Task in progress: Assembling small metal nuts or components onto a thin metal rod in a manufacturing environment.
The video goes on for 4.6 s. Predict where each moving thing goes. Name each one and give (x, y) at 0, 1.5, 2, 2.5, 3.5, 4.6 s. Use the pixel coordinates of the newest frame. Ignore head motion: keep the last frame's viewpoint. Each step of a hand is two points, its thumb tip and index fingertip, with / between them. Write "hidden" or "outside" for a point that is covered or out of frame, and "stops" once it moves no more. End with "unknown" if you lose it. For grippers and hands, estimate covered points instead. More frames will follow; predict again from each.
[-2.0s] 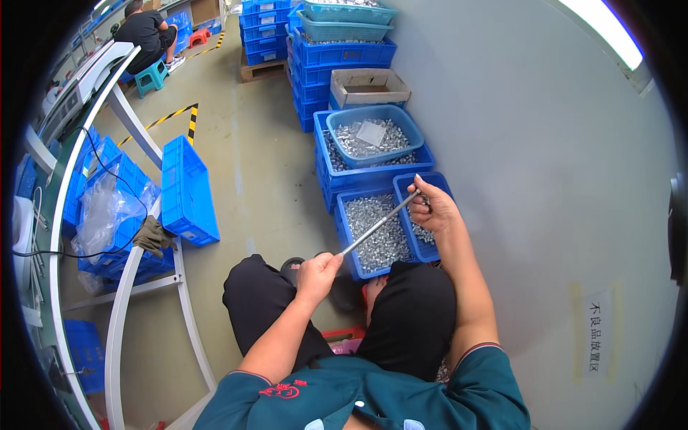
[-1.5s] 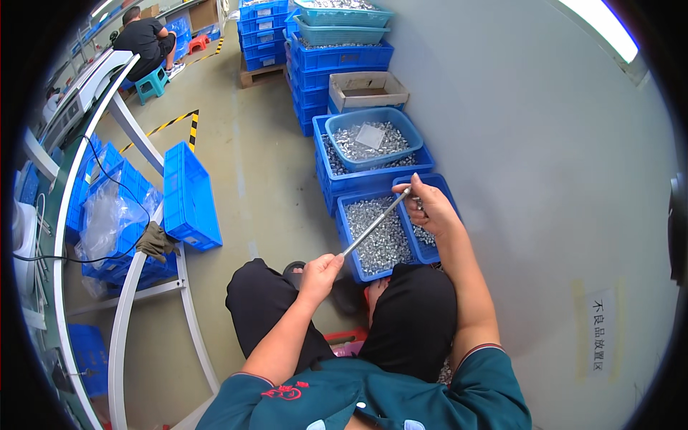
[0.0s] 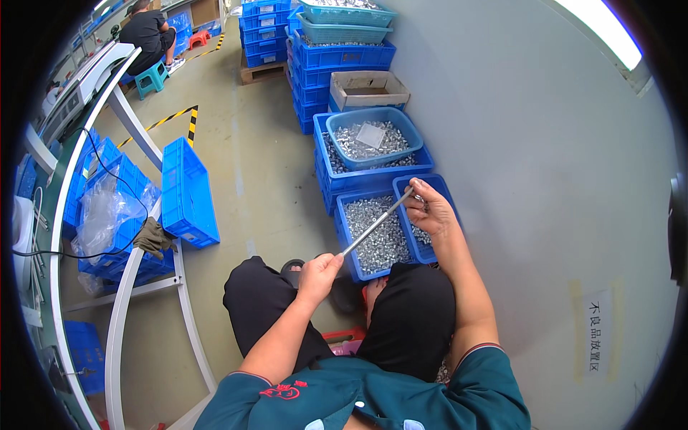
handful of small metal nuts: (420, 201) (407, 213) (413, 214) (419, 206) stops
right hand: (417, 181)/(416, 184) (394, 196)/(388, 200) (409, 195)/(403, 200) (417, 188)/(408, 188) (416, 183)/(411, 192) (419, 179)/(413, 189)

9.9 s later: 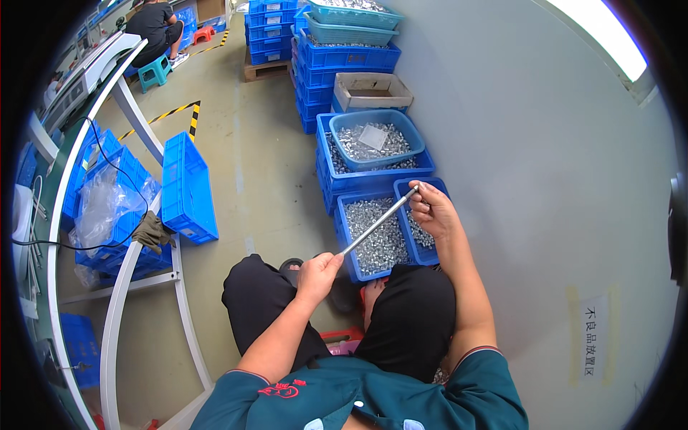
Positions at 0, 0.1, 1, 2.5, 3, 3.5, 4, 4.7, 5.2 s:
thin metal rod: (380, 221) (379, 221) (378, 222) (378, 222) (402, 218) (407, 238) (374, 221) (357, 222) (360, 222)
left hand: (340, 256)/(330, 271) (339, 256)/(329, 272) (341, 256)/(333, 272) (343, 254)/(335, 272) (374, 230)/(377, 256) (383, 252)/(376, 271) (349, 247)/(352, 264) (332, 255)/(339, 268) (337, 255)/(343, 267)
right hand: (422, 184)/(413, 184) (421, 184)/(413, 184) (417, 186)/(409, 187) (409, 194)/(401, 196) (393, 254)/(385, 247) (417, 237)/(412, 234) (397, 225)/(396, 227) (367, 219)/(375, 206) (366, 230)/(370, 224)

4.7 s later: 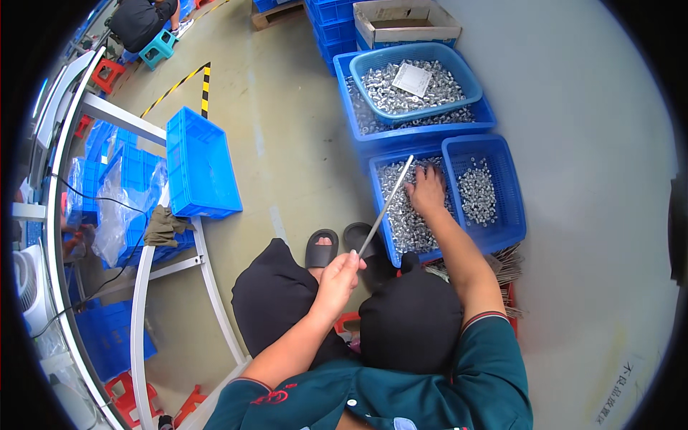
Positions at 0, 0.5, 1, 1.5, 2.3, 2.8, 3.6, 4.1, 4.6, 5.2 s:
thin metal rod: (386, 206) (390, 205) (387, 203) (387, 203) (392, 199) (410, 211) (428, 215) (427, 193) (429, 210) (430, 219)
handful of small metal nuts: hidden (419, 198) (418, 194) (418, 196) (434, 193) (472, 187) (497, 189) (493, 184) (496, 189) (505, 200)
left hand: (351, 253)/(361, 266) (357, 253)/(365, 267) (356, 254)/(363, 267) (356, 254)/(362, 269) (358, 253)/(362, 268) (365, 258)/(367, 270) (374, 257)/(376, 263) (377, 249)/(380, 261) (375, 253)/(376, 264) (375, 256)/(374, 264)
right hand: (407, 184)/(418, 167) (406, 197)/(412, 190) (420, 179)/(414, 181) (425, 181)/(420, 183) (437, 171)/(427, 180) (470, 152)/(461, 169) (488, 150)/(478, 162) (491, 159)/(476, 162) (495, 156)/(480, 160) (497, 172)/(485, 170)

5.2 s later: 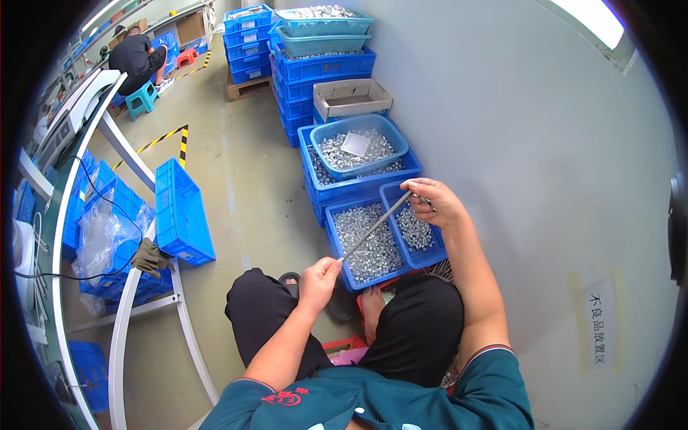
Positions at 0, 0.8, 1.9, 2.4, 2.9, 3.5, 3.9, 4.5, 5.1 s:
thin metal rod: (375, 226) (378, 211) (365, 224) (363, 215) (369, 221) (365, 209) (359, 210) (367, 221) (366, 224)
handful of small metal nuts: (424, 201) (420, 203) (411, 197) (410, 200) (414, 198) (371, 245) (390, 221) (413, 196) (408, 202)
right hand: (413, 184)/(406, 186) (413, 183)/(406, 193) (401, 173)/(394, 184) (402, 182)/(396, 191) (407, 178)/(400, 181) (352, 238)/(346, 237) (381, 209)/(374, 213) (409, 173)/(401, 180) (396, 182)/(385, 187)

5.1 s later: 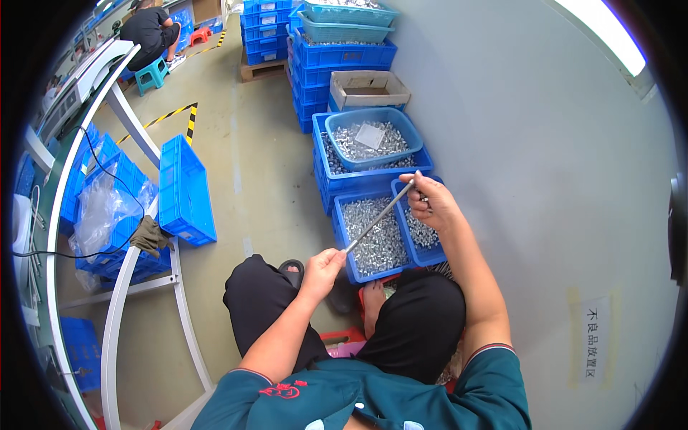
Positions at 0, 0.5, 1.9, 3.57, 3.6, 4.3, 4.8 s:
handful of small metal nuts: (424, 200) (424, 202) (402, 222) (423, 202) (422, 203) (427, 198) (417, 205)
right hand: (414, 178)/(402, 182) (419, 188)/(410, 186) (390, 213)/(382, 216) (415, 179)/(411, 192) (416, 178)/(411, 191) (429, 168)/(420, 176) (405, 184)/(394, 188)

